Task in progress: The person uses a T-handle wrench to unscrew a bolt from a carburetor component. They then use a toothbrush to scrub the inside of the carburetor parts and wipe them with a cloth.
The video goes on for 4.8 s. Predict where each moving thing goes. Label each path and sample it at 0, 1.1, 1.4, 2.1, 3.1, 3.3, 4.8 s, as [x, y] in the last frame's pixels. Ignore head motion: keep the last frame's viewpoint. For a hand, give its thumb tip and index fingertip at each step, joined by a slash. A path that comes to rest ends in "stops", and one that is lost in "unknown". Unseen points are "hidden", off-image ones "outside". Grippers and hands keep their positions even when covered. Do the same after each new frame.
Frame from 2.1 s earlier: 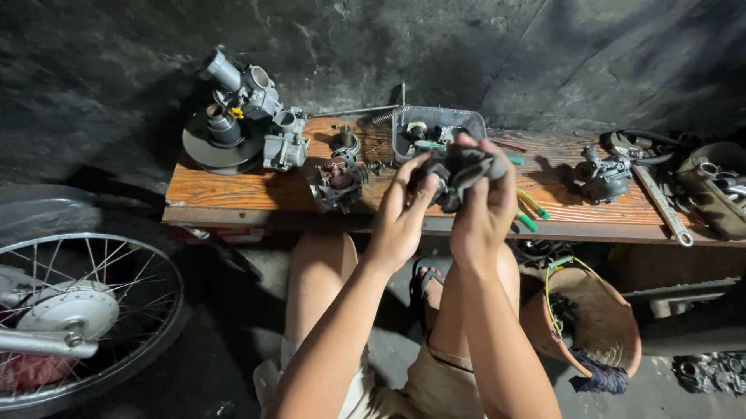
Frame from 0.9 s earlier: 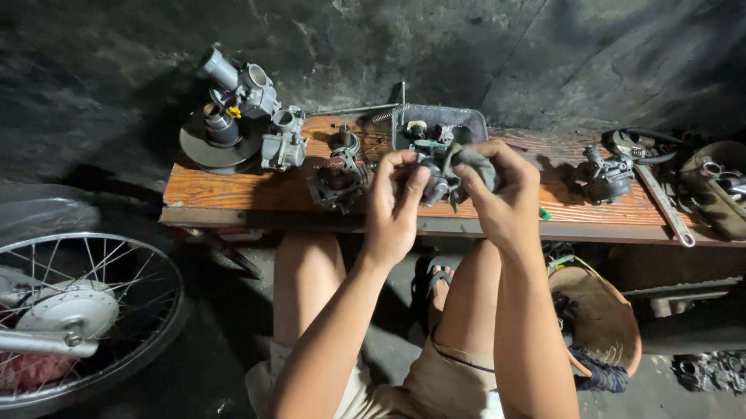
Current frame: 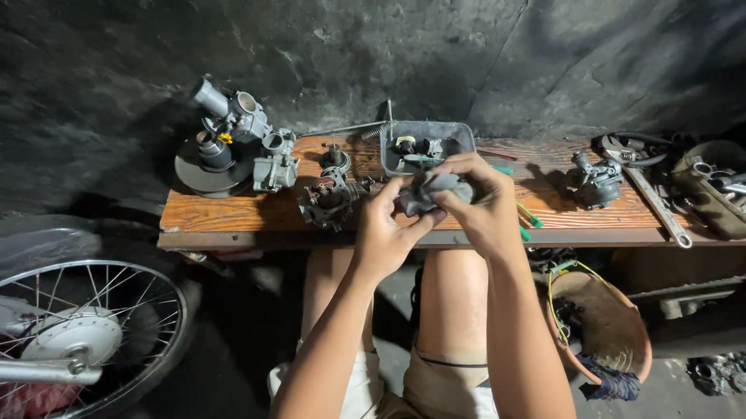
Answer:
small grey metal carburetor float bowl: [415, 197] [408, 203] [401, 209] [414, 211] [416, 220] [404, 214] hidden
grey wiping cloth: [446, 190] [456, 193] [425, 206] [455, 253] [445, 242] [441, 239] [416, 216]
left hand: [445, 212]/[429, 180] [440, 216]/[413, 181] [419, 213]/[406, 188] [437, 232]/[420, 187] [429, 236]/[422, 210] [414, 224]/[409, 193] [423, 230]/[414, 189]
right hand: [429, 193]/[437, 176] [458, 187]/[461, 175] [409, 213]/[420, 184] [470, 190]/[462, 193] [464, 194]/[451, 206] [474, 200]/[465, 211] [412, 208]/[424, 198]

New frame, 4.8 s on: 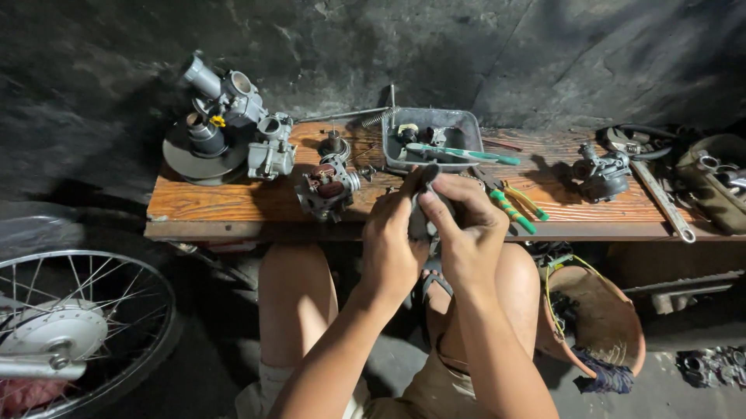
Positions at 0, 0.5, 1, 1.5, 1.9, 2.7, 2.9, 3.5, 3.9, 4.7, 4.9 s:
small grey metal carburetor float bowl: hidden hidden hidden [412, 202] [414, 202] [405, 210] [405, 210] [408, 205] [408, 210] [480, 197] [463, 197]
grey wiping cloth: [424, 205] [415, 191] [420, 191] [428, 191] [425, 184] [420, 199] [414, 199] [441, 201] [439, 180] [434, 218] [420, 218]
left hand: [431, 220]/[423, 176] [414, 222]/[408, 185] [415, 224]/[422, 187] [419, 218]/[411, 180] [425, 210]/[417, 173] [409, 230]/[406, 221] [424, 226]/[407, 226] [420, 221]/[414, 187] [425, 226]/[400, 163] [420, 222]/[423, 215] [428, 224]/[426, 222]
right hand: [421, 196]/[432, 187] [418, 192]/[422, 173] [419, 192]/[428, 189] [417, 206]/[434, 174] [429, 196]/[435, 164] [416, 220]/[404, 212] [433, 204]/[418, 196] [460, 195]/[448, 195] [443, 218]/[430, 164] [475, 212]/[467, 187] [449, 217]/[465, 177]

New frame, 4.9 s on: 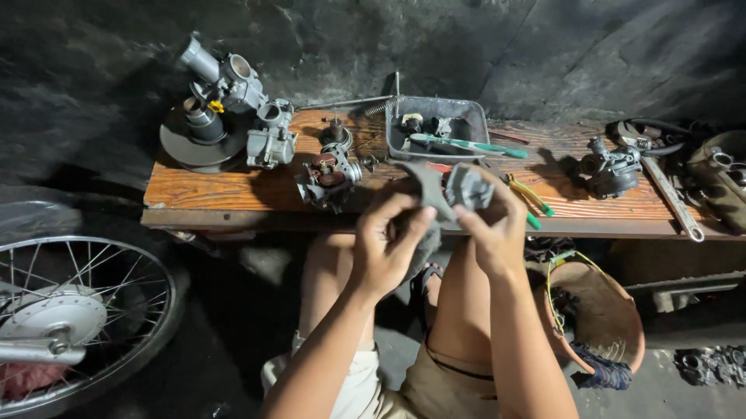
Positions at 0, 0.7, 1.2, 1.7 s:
small grey metal carburetor float bowl: [469, 189] [432, 197] [433, 207] [438, 196]
grey wiping cloth: [424, 209] [406, 201] [427, 189] [416, 176]
left hand: [432, 215]/[430, 214] [406, 199]/[403, 191] [428, 200]/[421, 189] [410, 183]/[404, 175]
right hand: [454, 209]/[471, 168] [413, 217]/[428, 175] [414, 224]/[433, 186] [429, 216]/[450, 176]

